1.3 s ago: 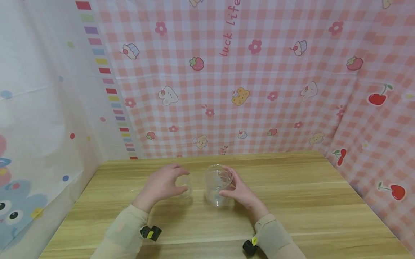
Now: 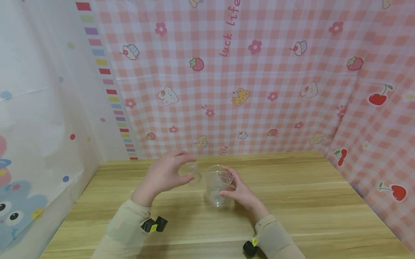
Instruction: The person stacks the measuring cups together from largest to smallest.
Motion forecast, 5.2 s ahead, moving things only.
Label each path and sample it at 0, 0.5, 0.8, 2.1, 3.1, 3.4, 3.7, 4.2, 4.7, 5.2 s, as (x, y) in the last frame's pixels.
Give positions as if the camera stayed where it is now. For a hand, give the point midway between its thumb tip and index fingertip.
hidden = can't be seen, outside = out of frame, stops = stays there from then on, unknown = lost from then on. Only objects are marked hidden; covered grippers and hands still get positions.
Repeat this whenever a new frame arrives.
medium clear plastic measuring cup: (190, 173) (197, 170) (203, 169) (214, 172) (217, 176) (218, 178) (219, 179) (220, 181) stops
left hand: (195, 167) (202, 163) (206, 162) (218, 166) (220, 170) (220, 172) (221, 173) (222, 175) (223, 178) (223, 179)

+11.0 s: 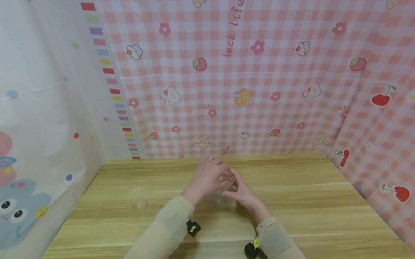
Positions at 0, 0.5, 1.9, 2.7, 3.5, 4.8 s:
left hand: (227, 173) (225, 174) (206, 175) (186, 177) (166, 176) (147, 182)

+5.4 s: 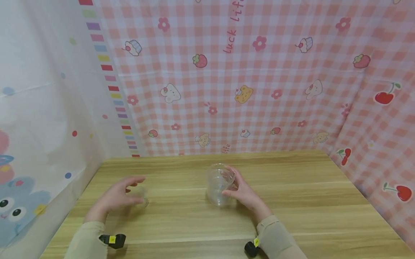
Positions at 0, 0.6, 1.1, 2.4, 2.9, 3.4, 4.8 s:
small clear plastic measuring cup: (140, 196) (140, 196) (139, 196) (141, 197) (148, 198) (158, 199) (186, 185)
left hand: (147, 186) (147, 188) (146, 189) (148, 190) (155, 189) (164, 190) (190, 178)

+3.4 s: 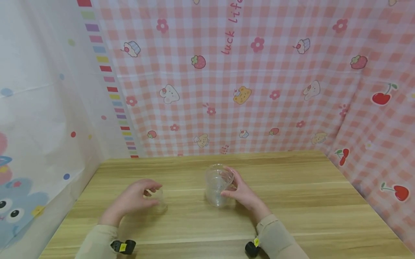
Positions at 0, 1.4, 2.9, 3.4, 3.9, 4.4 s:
small clear plastic measuring cup: (156, 199) (184, 186) (207, 168) (213, 170) (217, 174) (220, 177)
left hand: (162, 191) (189, 178) (212, 163) (216, 164) (219, 168) (220, 172)

